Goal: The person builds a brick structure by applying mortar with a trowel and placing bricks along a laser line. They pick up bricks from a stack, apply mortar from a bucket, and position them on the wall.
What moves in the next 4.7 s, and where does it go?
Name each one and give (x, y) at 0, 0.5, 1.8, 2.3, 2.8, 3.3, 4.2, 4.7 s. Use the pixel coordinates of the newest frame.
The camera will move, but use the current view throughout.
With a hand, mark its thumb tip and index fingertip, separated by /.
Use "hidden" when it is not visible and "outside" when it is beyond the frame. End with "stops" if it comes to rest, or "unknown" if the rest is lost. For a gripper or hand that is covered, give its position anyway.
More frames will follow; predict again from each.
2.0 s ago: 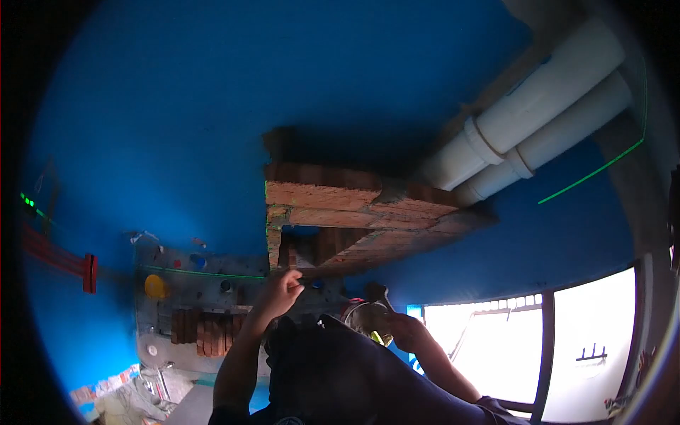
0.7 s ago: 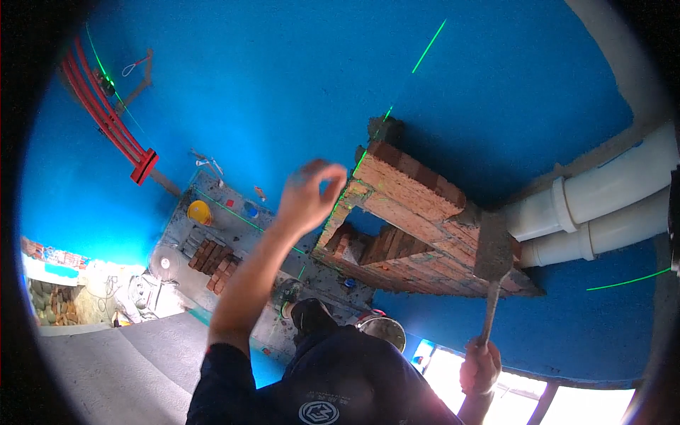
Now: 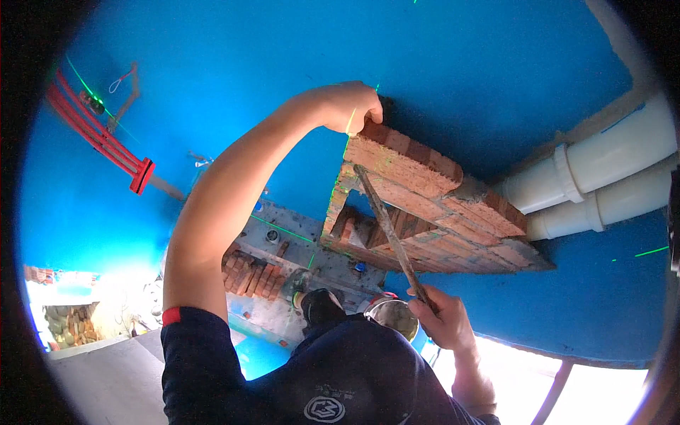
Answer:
metal brick trowel: (391, 234) (393, 226) (406, 225) (402, 225) (398, 223) (404, 222) (405, 223) (454, 157)
left hand: (352, 127)/(374, 122) (350, 130)/(373, 119) (375, 146)/(387, 126) stops
right hand: (415, 304)/(415, 292) (414, 296)/(414, 286) (432, 295)/(436, 284) (429, 297)/(433, 291) (426, 296)/(430, 286) (431, 293)/(436, 282) (432, 300)/(435, 288) (465, 249)/(475, 219)

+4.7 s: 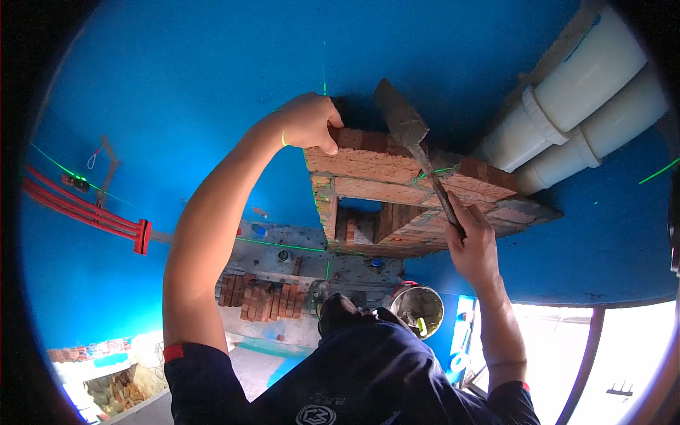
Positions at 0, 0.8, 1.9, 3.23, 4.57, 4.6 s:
metal brick trowel: (412, 136) (509, 213) (519, 214) (538, 220) (490, 183) (489, 183)
left hand: (330, 152)/(337, 128) (403, 149)/(410, 120) (455, 177)/(453, 155) (454, 172)/(453, 153) stops
right hand: (452, 227)/(452, 193) (485, 299)/(501, 278) (491, 299)/(509, 280) (506, 296)/(524, 281) (478, 259)/(494, 235) (477, 259)/(494, 235)

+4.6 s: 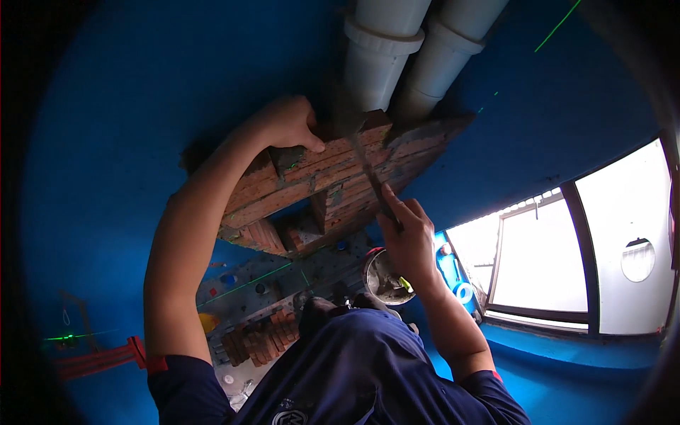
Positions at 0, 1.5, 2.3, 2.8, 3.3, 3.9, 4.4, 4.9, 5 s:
metal brick trowel: (355, 138) (391, 275) (347, 289) (354, 288) (382, 287) (387, 287) (378, 284) (362, 288) (358, 292)
left hand: (320, 150)/(308, 127) (292, 347)/(293, 346) (310, 362)/(314, 369) (287, 322)/(276, 315) (299, 327)/(289, 326) (301, 324)/(289, 320) (317, 328)/(311, 339) (301, 329)/(293, 331) (293, 331)/(288, 332)
right hand: (387, 219)/(390, 187) (409, 275)/(404, 278) (368, 298)/(374, 302) (369, 313)/(374, 317) (400, 324)/(400, 321) (407, 326)/(407, 323) (394, 323)/(398, 320) (376, 315)/(383, 315) (372, 315)/(379, 315)

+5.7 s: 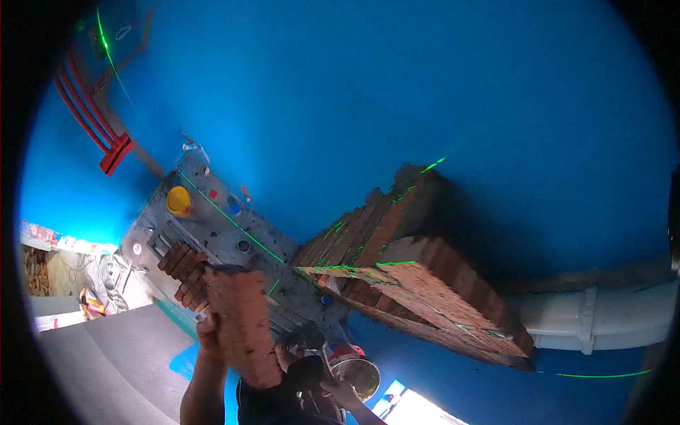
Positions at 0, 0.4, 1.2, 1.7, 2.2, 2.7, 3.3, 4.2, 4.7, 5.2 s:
metal brick trowel: (324, 361) (361, 372) hidden hidden hidden hidden hidden hidden (322, 370) (210, 290)
red clay brick: (244, 324) (210, 191) (466, 151) (455, 157) (454, 157) (443, 159) (435, 160) (458, 153) (241, 235) (219, 359)
left hand: (213, 319)/(238, 288) (152, 204)/(195, 159) (486, 150)/(461, 110) (473, 156)/(446, 104) (469, 159)/(443, 107) (455, 163)/(434, 112) (448, 165)/(426, 116) (471, 149)/(449, 102) (231, 253)/(243, 211) (199, 339)/(225, 346)
right hand: (322, 382)/(323, 387) (345, 395)/(345, 396) (317, 409)/(308, 412) (338, 382)/(331, 386) (343, 373)/(338, 376) (343, 374)/(339, 377) (341, 378)/(341, 380) (337, 383)/(341, 385) (344, 405)/(354, 396) (246, 389)/(250, 347)

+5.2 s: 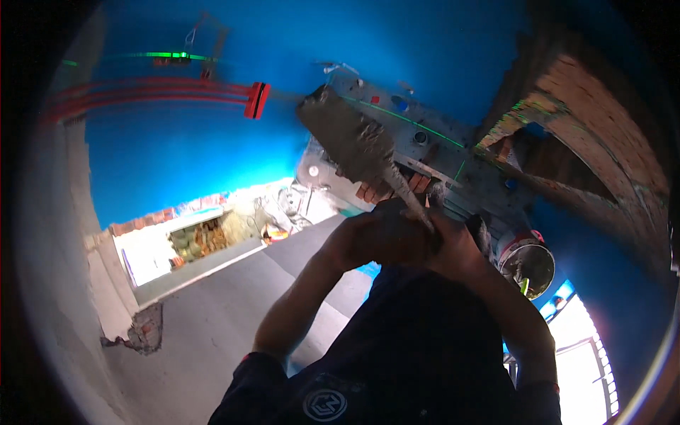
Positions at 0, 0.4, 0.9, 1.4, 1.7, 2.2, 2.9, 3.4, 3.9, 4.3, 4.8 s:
metal brick trowel: (370, 157) (394, 97) (463, 157) (452, 173) (447, 183) (449, 186) (436, 176) (411, 187) (421, 197) (471, 188) (501, 257)
red clay brick: (391, 236) (372, 197) (379, 205) (405, 197) (401, 200) (401, 203) (383, 199) (383, 201) (374, 194) (367, 187) (347, 155)
left hand: (367, 213)/(395, 218) (364, 213)/(354, 179) (364, 179)/(381, 188) (399, 167)/(417, 177) (398, 169)/(417, 175) (398, 178)/(414, 183) (390, 179)/(401, 176) (386, 189)/(389, 185) (375, 186)/(379, 166) (365, 185)/(370, 159) (320, 152)/(365, 131)
right hand: (408, 258)/(416, 210) (386, 197)/(394, 180) (469, 232)/(477, 236) (473, 240)/(480, 241) (470, 248)/(478, 243) (472, 250)/(479, 250) (457, 246)/(467, 243) (438, 238)/(450, 239) (438, 242)/(452, 248) (486, 244)/(490, 253) (492, 302)/(491, 308)

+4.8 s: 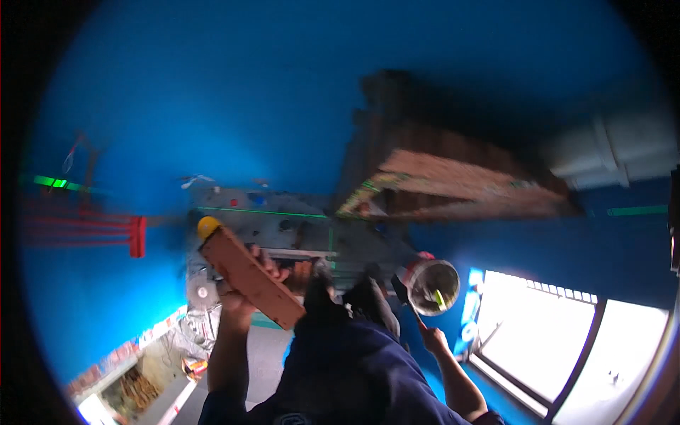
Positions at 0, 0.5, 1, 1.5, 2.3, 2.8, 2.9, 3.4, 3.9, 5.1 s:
metal brick trowel: (405, 292) (435, 300) (420, 281) (428, 280) (422, 292) (447, 280) (447, 268) (408, 279) (413, 261) (344, 226)
red clay brick: (253, 278) (300, 265) (340, 282) (372, 283) (415, 292) (411, 279) (409, 272) (409, 245) (387, 254) (374, 361)
left hand: (232, 284)/(259, 253) (289, 279)/(288, 256) (334, 292)/(335, 269) (364, 288)/(371, 268) (403, 296)/(420, 269) (406, 292)/(403, 261) (402, 294)/(397, 257) (396, 264)/(384, 249) (393, 271)/(374, 250) (333, 372)/(360, 372)
right hand: (420, 327)/(423, 331) (434, 323)/(429, 335) (421, 292)/(415, 299) (432, 305)/(425, 314) (448, 329)/(459, 323) (470, 323)/(474, 313) (466, 322)/(470, 309) (448, 315)/(453, 305) (440, 308)/(446, 297) (409, 342)/(357, 320)

